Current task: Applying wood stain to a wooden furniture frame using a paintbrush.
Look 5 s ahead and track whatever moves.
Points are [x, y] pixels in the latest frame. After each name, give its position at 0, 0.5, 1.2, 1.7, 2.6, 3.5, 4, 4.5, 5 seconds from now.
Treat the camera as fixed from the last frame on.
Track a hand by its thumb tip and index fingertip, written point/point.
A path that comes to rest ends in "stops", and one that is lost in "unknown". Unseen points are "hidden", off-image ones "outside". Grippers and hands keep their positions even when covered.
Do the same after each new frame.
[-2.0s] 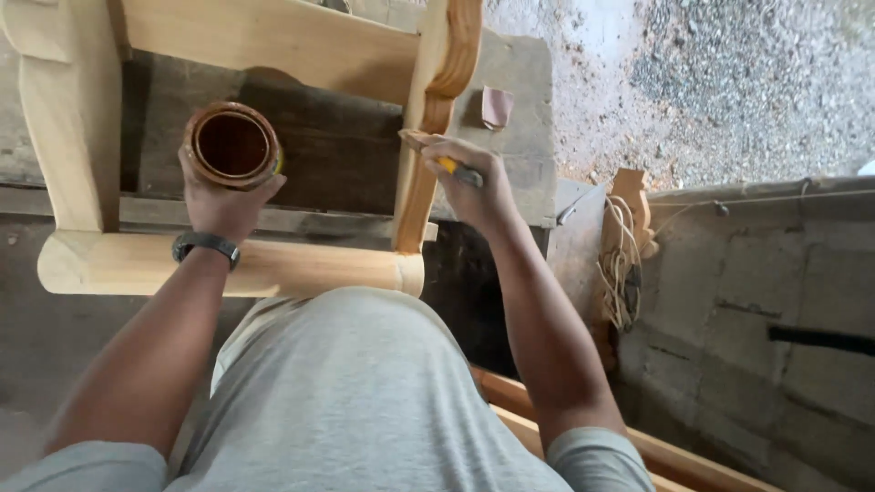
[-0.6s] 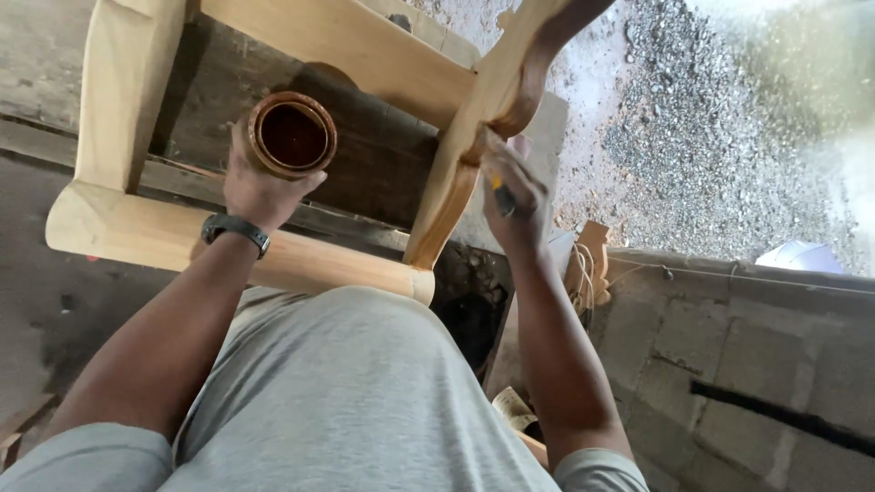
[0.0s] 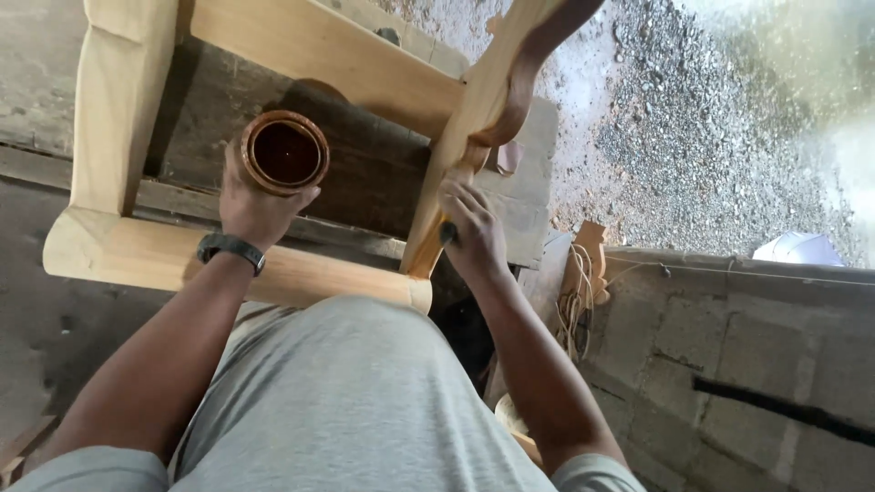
paintbrush with yellow and black handle: [450, 219] [461, 255] [451, 217] [475, 269] [510, 268] [502, 259] [505, 243] [511, 253] [542, 215]
left hand: [309, 196]/[253, 136] [319, 193]/[251, 134] [309, 197]/[262, 144] [325, 198]/[261, 135] [321, 205]/[241, 146] [319, 239]/[278, 195] [319, 238]/[274, 196] [323, 246]/[285, 201] [313, 267]/[276, 232]
right hand: [449, 220]/[438, 199] [453, 247]/[442, 232] [450, 214]/[440, 196] [446, 260]/[468, 266] [494, 256]/[490, 251] [489, 263]/[489, 263] [496, 236]/[492, 238] [493, 245]/[495, 240] [528, 196]/[526, 192]

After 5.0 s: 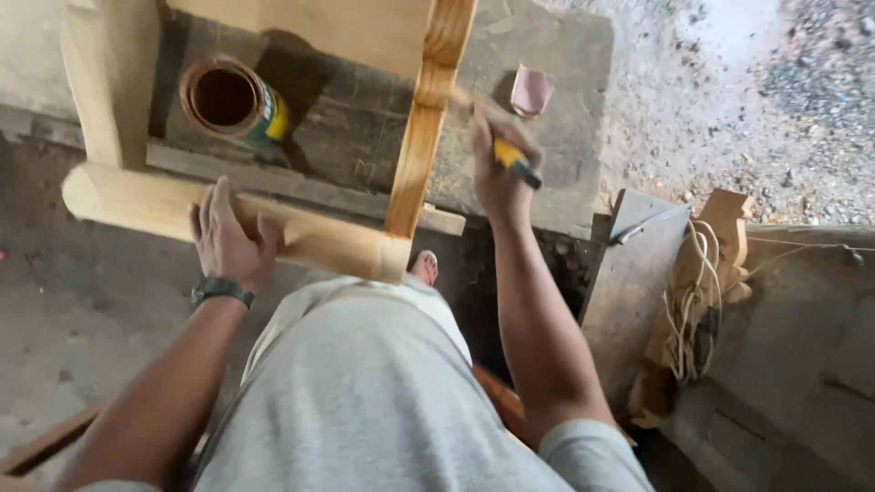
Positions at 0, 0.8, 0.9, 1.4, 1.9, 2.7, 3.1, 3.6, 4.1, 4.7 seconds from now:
paintbrush with yellow and black handle: [499, 145] [417, 247] [420, 212] [400, 223] [395, 242] [414, 230] [394, 222] [415, 215] [383, 254] [396, 248]
left hand: [263, 218]/[221, 180] [311, 254]/[273, 233] [314, 259]/[276, 242] [354, 306]/[331, 297] [331, 363]/[327, 353] [280, 351]/[277, 349] [271, 370]/[263, 372] [266, 369]/[259, 369] stops
right hand: [472, 119]/[471, 115] [393, 255]/[395, 244] [389, 225]/[396, 208] [383, 246]/[387, 226] [389, 255]/[396, 241] [386, 240]/[386, 225] [367, 233]/[372, 215] [395, 234]/[401, 218] [383, 253]/[365, 238] [392, 242]/[379, 225]

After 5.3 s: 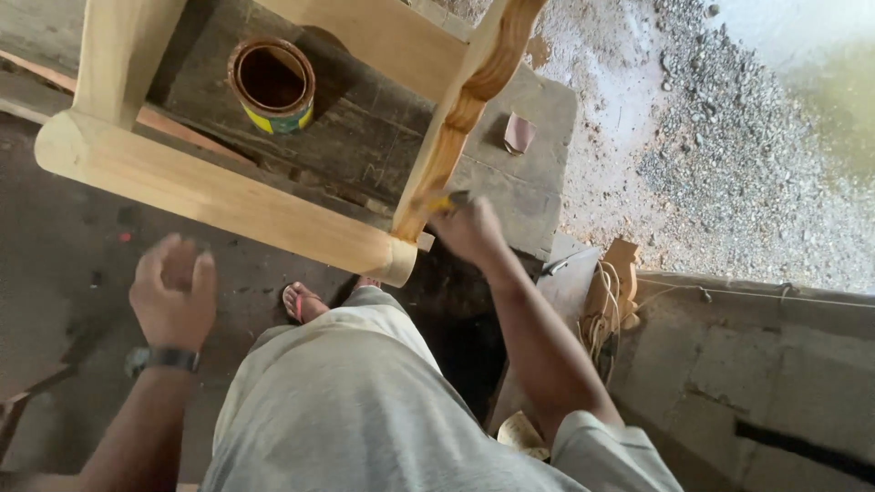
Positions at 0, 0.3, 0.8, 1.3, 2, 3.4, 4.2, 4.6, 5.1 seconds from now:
green and yellow can of wood stain: [272, 85] [272, 85] [272, 85] [272, 85] [276, 78] [420, 341] [371, 353] [316, 375] [297, 375]
paintbrush with yellow and black handle: [439, 204] [417, 245] [429, 247] [436, 240] [483, 264] [493, 309] [495, 293] [411, 321] [399, 339]
left hand: [202, 257]/[177, 238] [247, 206]/[218, 177] [270, 203]/[232, 161] [318, 123]/[208, 47] [324, 102]/[253, 48] [429, 393]/[410, 315] [398, 404]/[362, 332] [363, 417]/[292, 350] [344, 416]/[269, 350]
right hand: [431, 204]/[420, 197] [411, 242]/[403, 223] [411, 246]/[409, 242] [423, 247]/[413, 247] [449, 261]/[444, 256] [483, 322]/[473, 308] [464, 307]/[464, 297] [414, 324]/[400, 314] [392, 349]/[388, 334]

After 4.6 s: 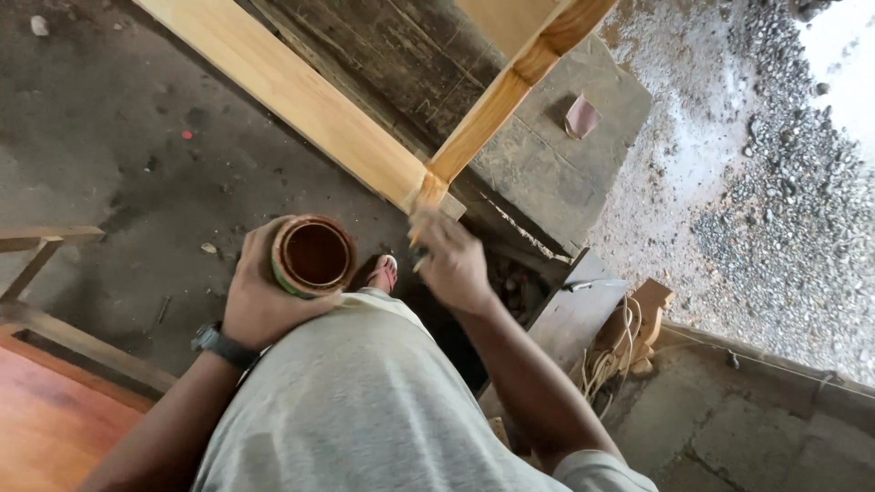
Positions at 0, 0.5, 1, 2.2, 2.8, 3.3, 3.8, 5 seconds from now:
green and yellow can of wood stain: [312, 257] [290, 247] [272, 243] [257, 252] [260, 252] [257, 257] [281, 249] [290, 244]
paintbrush with yellow and black handle: [418, 241] [402, 251] [438, 214] [475, 169] [462, 173] [487, 150] [478, 177] [456, 165]
left hand: [343, 302]/[296, 217] [325, 290]/[275, 207] [308, 281]/[255, 206] [290, 286]/[235, 217] [298, 283]/[243, 217] [300, 290]/[244, 215] [327, 288]/[263, 213] [335, 283]/[270, 209]
right hand: [420, 247]/[410, 228] [392, 258]/[392, 243] [421, 217]/[435, 207] [466, 177]/[472, 168] [441, 181]/[449, 174] [469, 157]/[474, 152] [463, 178]/[469, 169] [449, 170]/[459, 166]

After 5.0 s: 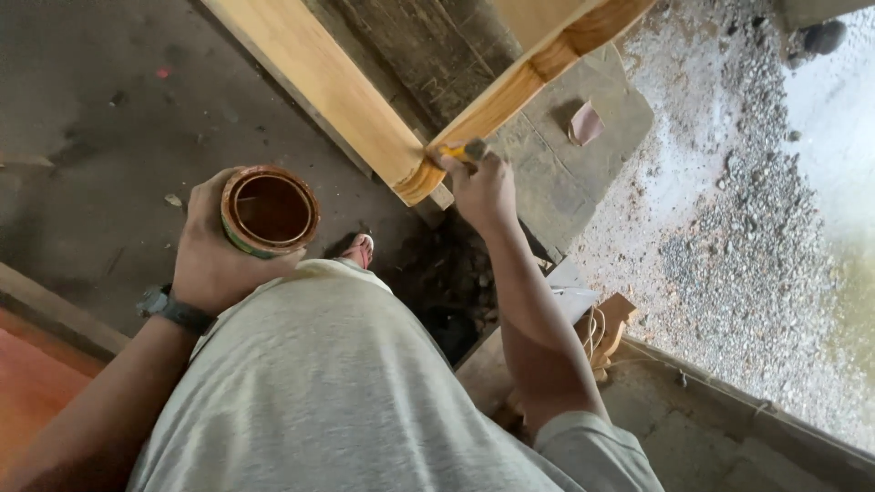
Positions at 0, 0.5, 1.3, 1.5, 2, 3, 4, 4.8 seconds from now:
green and yellow can of wood stain: [269, 212] [247, 208] [255, 211] [254, 210] [257, 215] [245, 211] [259, 220] [280, 226]
paintbrush with yellow and black handle: [455, 153] [429, 194] [391, 240] [395, 225] [398, 223] [446, 204] [395, 246] [489, 179]
left hand: [314, 261]/[250, 170] [292, 255]/[228, 169] [290, 254]/[233, 172] [294, 256]/[235, 173] [288, 261]/[233, 184] [287, 255]/[228, 172] [295, 261]/[234, 186] [305, 264]/[251, 186]
right hand: [447, 158]/[458, 155] [409, 197]/[416, 200] [380, 230]/[380, 215] [384, 226]/[384, 213] [394, 219]/[389, 209] [436, 196]/[439, 186] [399, 256]/[387, 247] [472, 178]/[472, 172]

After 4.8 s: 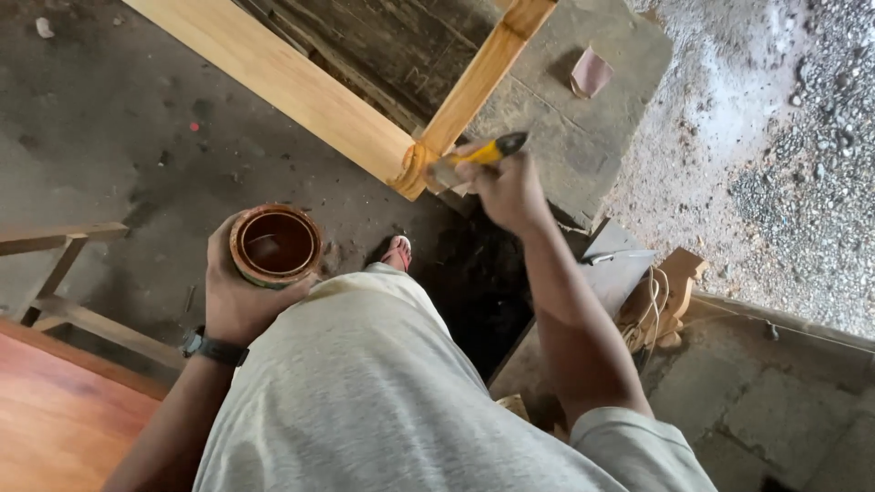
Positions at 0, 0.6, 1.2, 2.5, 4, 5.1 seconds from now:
green and yellow can of wood stain: [275, 246] [275, 248] [276, 246] [222, 161] [313, 114] outside
paintbrush with yellow and black handle: [476, 157] [466, 133] [490, 98] [308, 153] [445, 191] [342, 109]
left hand: [305, 277]/[241, 214] [314, 281]/[242, 219] [315, 272]/[242, 212] [207, 194]/[233, 111] [316, 165]/[342, 74] outside
right hand: [458, 160]/[457, 153] [450, 144]/[452, 135] [476, 91]/[482, 90] [266, 157]/[292, 148] [417, 180]/[433, 170] [325, 120]/[347, 92]

